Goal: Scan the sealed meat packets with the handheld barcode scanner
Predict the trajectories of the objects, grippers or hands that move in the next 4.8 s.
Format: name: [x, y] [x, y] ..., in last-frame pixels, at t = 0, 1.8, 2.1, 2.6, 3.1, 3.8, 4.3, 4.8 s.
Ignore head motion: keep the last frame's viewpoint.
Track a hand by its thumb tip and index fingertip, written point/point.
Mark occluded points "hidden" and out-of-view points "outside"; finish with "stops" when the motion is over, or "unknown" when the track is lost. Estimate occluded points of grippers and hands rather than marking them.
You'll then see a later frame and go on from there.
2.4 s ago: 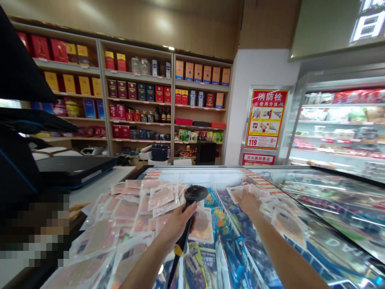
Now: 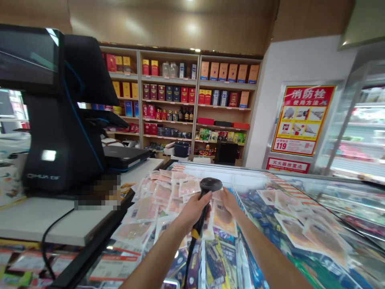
black and yellow barcode scanner: [205, 202] [230, 209] [231, 208] [226, 208] [224, 211] [199, 203] [212, 210] [217, 209]
sealed meat packet: hidden [286, 211] [265, 205] [257, 204] [254, 203] [222, 203] hidden hidden
sealed meat packet: hidden hidden hidden hidden hidden [279, 217] [274, 211] [271, 207]
left hand: [212, 193]/[211, 202] [236, 202]/[234, 214] [237, 202]/[236, 215] [231, 202]/[233, 216] [230, 204]/[230, 216] [206, 198]/[205, 209] [219, 204]/[218, 214] [224, 204]/[224, 215]
right hand: [222, 191]/[221, 187] [292, 206]/[292, 195] [271, 198]/[267, 185] [263, 197]/[259, 183] [260, 196]/[257, 183] [227, 216]/[220, 201] unknown

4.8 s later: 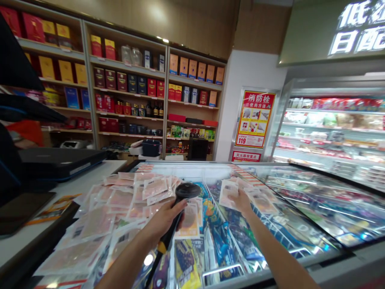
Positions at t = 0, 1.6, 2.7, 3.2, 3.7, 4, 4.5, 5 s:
black and yellow barcode scanner: [180, 206] [169, 213] [192, 213] [183, 206] [178, 210] [171, 209] [163, 215] [169, 212]
sealed meat packet: [230, 194] [210, 202] hidden hidden hidden hidden hidden hidden
sealed meat packet: hidden hidden [263, 200] [233, 189] [225, 192] [220, 193] [201, 197] [191, 207]
left hand: [186, 200]/[188, 210] [176, 204]/[176, 214] [198, 206]/[198, 217] [188, 196]/[190, 208] [183, 201]/[185, 211] [178, 198]/[179, 208] [170, 205]/[171, 215] [175, 203]/[175, 214]
right hand: [230, 196]/[232, 190] [214, 202]/[220, 185] [260, 206]/[272, 200] [238, 191]/[237, 186] [229, 193]/[229, 190] [224, 194]/[223, 190] [206, 197]/[206, 192] [199, 202]/[199, 193]

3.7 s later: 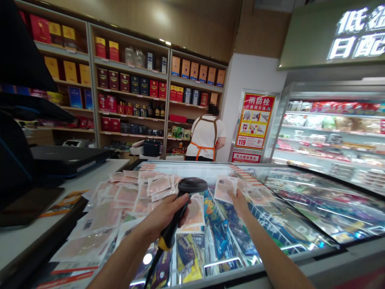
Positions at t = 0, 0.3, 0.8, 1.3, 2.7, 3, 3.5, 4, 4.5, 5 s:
black and yellow barcode scanner: [183, 203] [177, 202] [169, 208] [174, 206] [159, 210] [123, 219] [45, 257] [77, 241] [167, 207] [171, 205]
sealed meat packet: [226, 189] [221, 190] [203, 194] [194, 203] [187, 208] stops
sealed meat packet: hidden hidden hidden hidden hidden [186, 181] [144, 189] [154, 190] [185, 190] hidden
left hand: [188, 195]/[189, 205] [183, 192]/[184, 202] [176, 199]/[176, 208] [180, 197]/[179, 208] [164, 199]/[165, 210] [133, 207]/[136, 216] [61, 235]/[67, 247] [89, 225]/[96, 233] [172, 199]/[175, 203] [177, 196]/[178, 202]
right hand: [229, 191]/[229, 188] [225, 192]/[224, 189] [207, 194]/[207, 190] [200, 199]/[200, 191] unknown

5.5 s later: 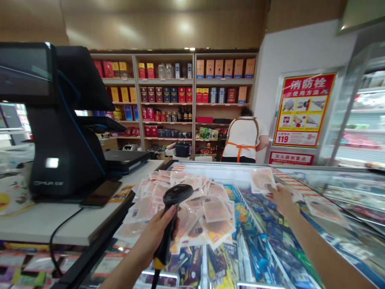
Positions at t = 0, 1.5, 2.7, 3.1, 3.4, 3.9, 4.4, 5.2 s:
black and yellow barcode scanner: [171, 214] [153, 225] [221, 215] [222, 219] [230, 220] [239, 224] [244, 230] [205, 215]
sealed meat packet: [263, 181] [190, 187] hidden hidden hidden hidden hidden hidden
sealed meat packet: hidden [268, 193] [273, 188] [277, 188] [292, 196] [290, 199] [302, 204] [272, 202]
left hand: [176, 206]/[179, 214] [159, 214]/[165, 220] [225, 210]/[225, 224] [227, 214]/[226, 230] [235, 209]/[237, 222] [245, 215]/[243, 230] [252, 223]/[247, 237] [213, 210]/[210, 222]
right hand: [268, 186]/[267, 186] [204, 191]/[200, 188] [272, 193]/[282, 190] [276, 194]/[279, 189] [295, 199]/[294, 190] [294, 201]/[290, 189] [310, 206]/[302, 193] [277, 201]/[270, 188]

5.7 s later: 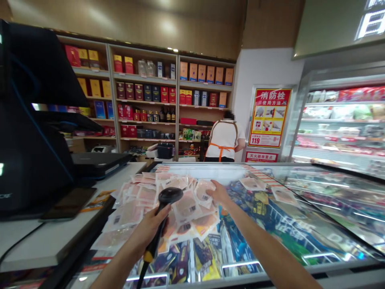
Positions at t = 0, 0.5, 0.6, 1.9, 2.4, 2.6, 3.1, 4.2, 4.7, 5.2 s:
black and yellow barcode scanner: [164, 213] [187, 208] [192, 207] [189, 218] [187, 209] [183, 207] [158, 201] [179, 207] [222, 196] [272, 196]
sealed meat packet: [251, 184] [251, 184] [251, 184] [241, 200] [224, 186] [202, 195] hidden hidden hidden hidden
sealed meat packet: hidden hidden hidden hidden hidden hidden hidden [132, 189] [138, 196] hidden
left hand: [171, 205]/[171, 218] [193, 202]/[192, 215] [197, 202]/[196, 215] [195, 208]/[195, 219] [192, 202]/[195, 211] [185, 199]/[189, 208] [166, 207]/[161, 192] [125, 206]/[125, 197] [141, 201]/[135, 193] unknown

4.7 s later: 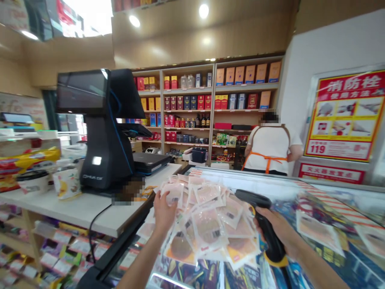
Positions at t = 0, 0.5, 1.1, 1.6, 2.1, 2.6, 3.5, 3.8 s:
black and yellow barcode scanner: [263, 218] [357, 240] outside outside outside [311, 242] [291, 229] [283, 226]
sealed meat packet: [318, 230] [318, 230] [316, 226] [287, 227] [276, 220] [227, 203] [238, 198] [235, 196]
right hand: [255, 209]/[255, 220] [340, 225]/[341, 235] outside outside [377, 247]/[377, 259] [301, 229]/[302, 242] [283, 215]/[283, 229] [274, 212]/[275, 225]

